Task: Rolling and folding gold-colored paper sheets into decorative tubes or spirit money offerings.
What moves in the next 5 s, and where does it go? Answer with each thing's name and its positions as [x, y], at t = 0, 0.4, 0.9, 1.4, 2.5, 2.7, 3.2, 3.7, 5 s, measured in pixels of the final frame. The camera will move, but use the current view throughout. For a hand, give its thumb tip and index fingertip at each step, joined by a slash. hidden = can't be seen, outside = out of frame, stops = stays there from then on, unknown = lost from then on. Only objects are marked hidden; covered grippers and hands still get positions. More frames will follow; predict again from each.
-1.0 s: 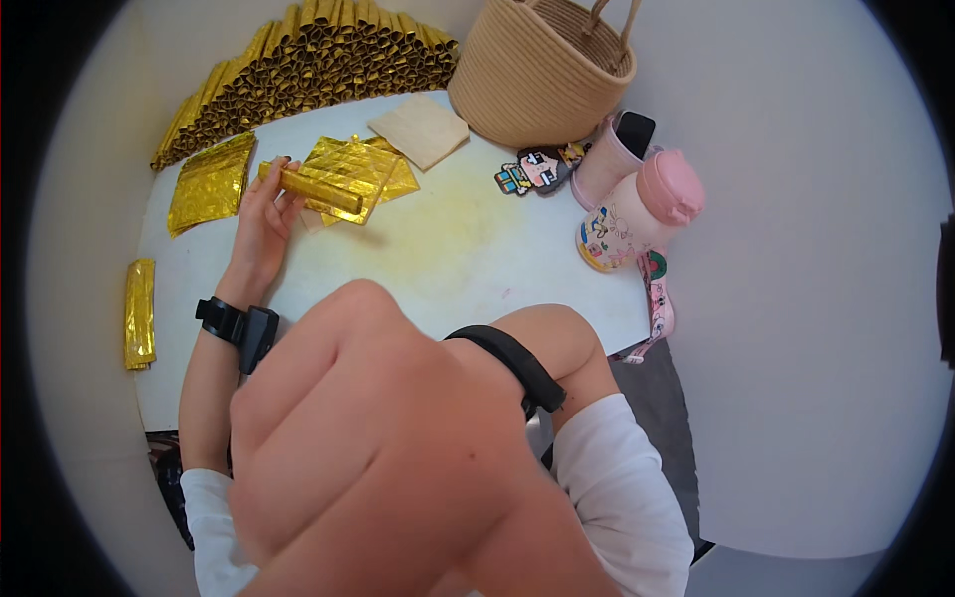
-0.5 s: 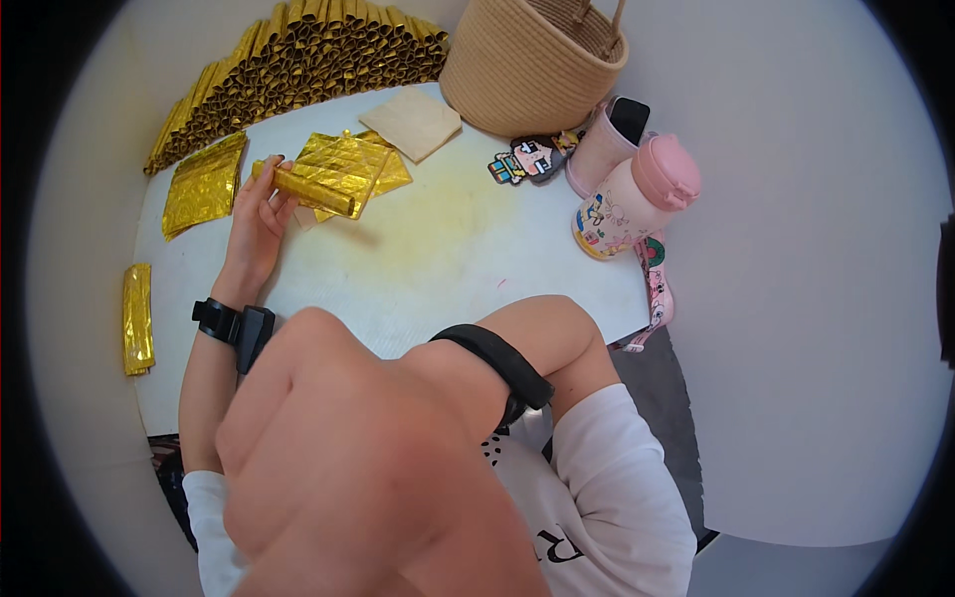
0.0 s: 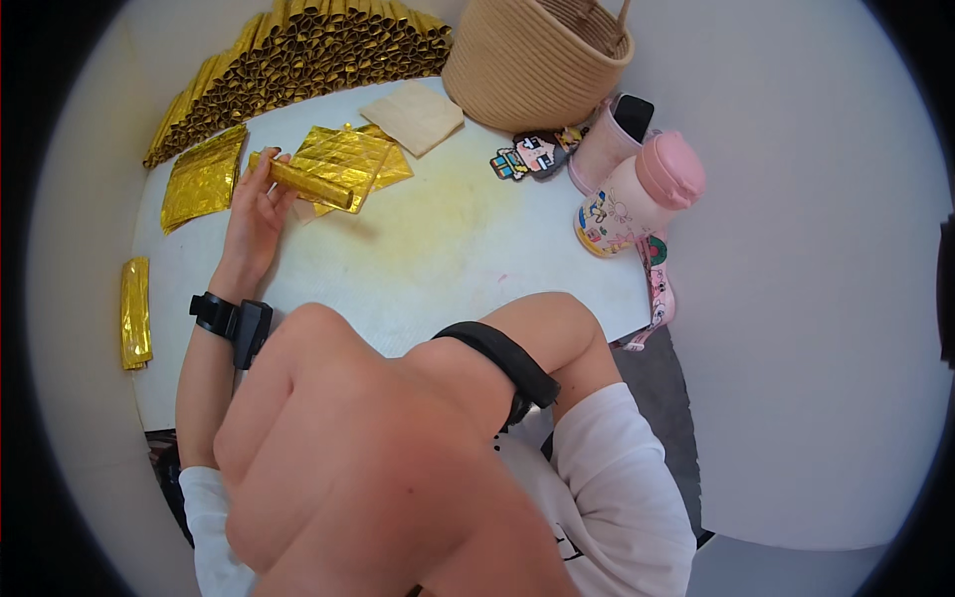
rolled gold paper tube: [303, 179] [286, 208] [284, 203] [293, 208] [296, 213] [291, 216] [291, 227] [274, 228] [285, 256]
left hand: [262, 159]/[279, 149] [254, 165]/[272, 145] [272, 152]/[306, 149] [285, 159]/[311, 169] [292, 162]/[316, 174] [293, 162]/[317, 176] [323, 207]/[330, 214] [300, 204]/[300, 222] [310, 249]/[299, 256]
right hand: [322, 595]/outside [239, 530]/[214, 555] [311, 129]/[300, 106] [299, 156]/[288, 144] [305, 154]/[300, 147] [308, 153]/[303, 146] [335, 167]/[322, 164] [321, 174]/[300, 168] [316, 215]/[304, 206]

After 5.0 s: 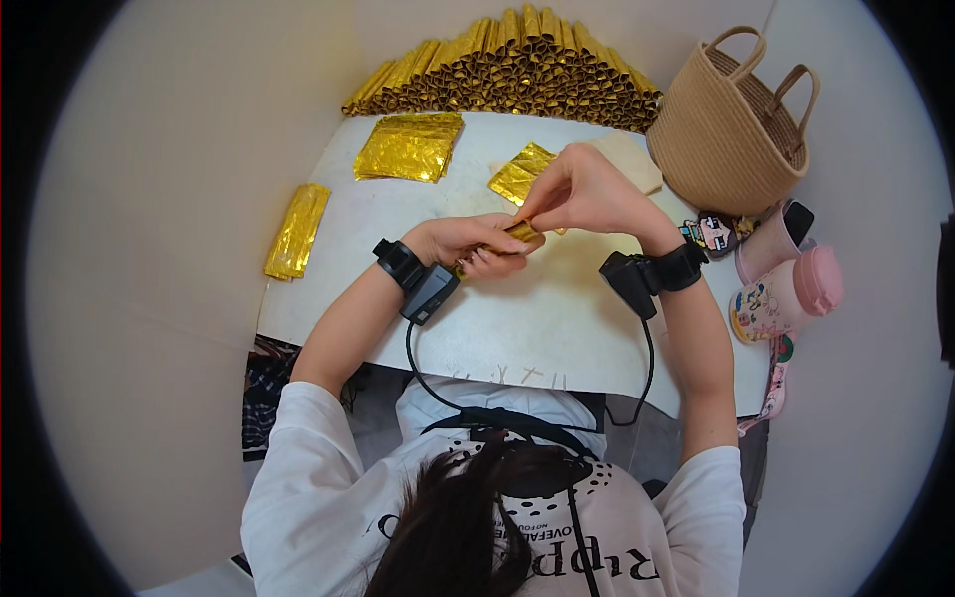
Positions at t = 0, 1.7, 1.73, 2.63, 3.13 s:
rolled gold paper tube: [498, 246] [527, 221] [530, 216] [531, 164] [605, 8]
left hand: [527, 250]/[509, 251] [536, 199]/[549, 228] [535, 198]/[550, 221] [506, 155]/[512, 190] [504, 147]/[544, 170]
right hand: [539, 224]/[528, 212] [581, 192]/[576, 185] [586, 189]/[580, 183] [587, 152]/[571, 129] [634, 23]/[651, 5]

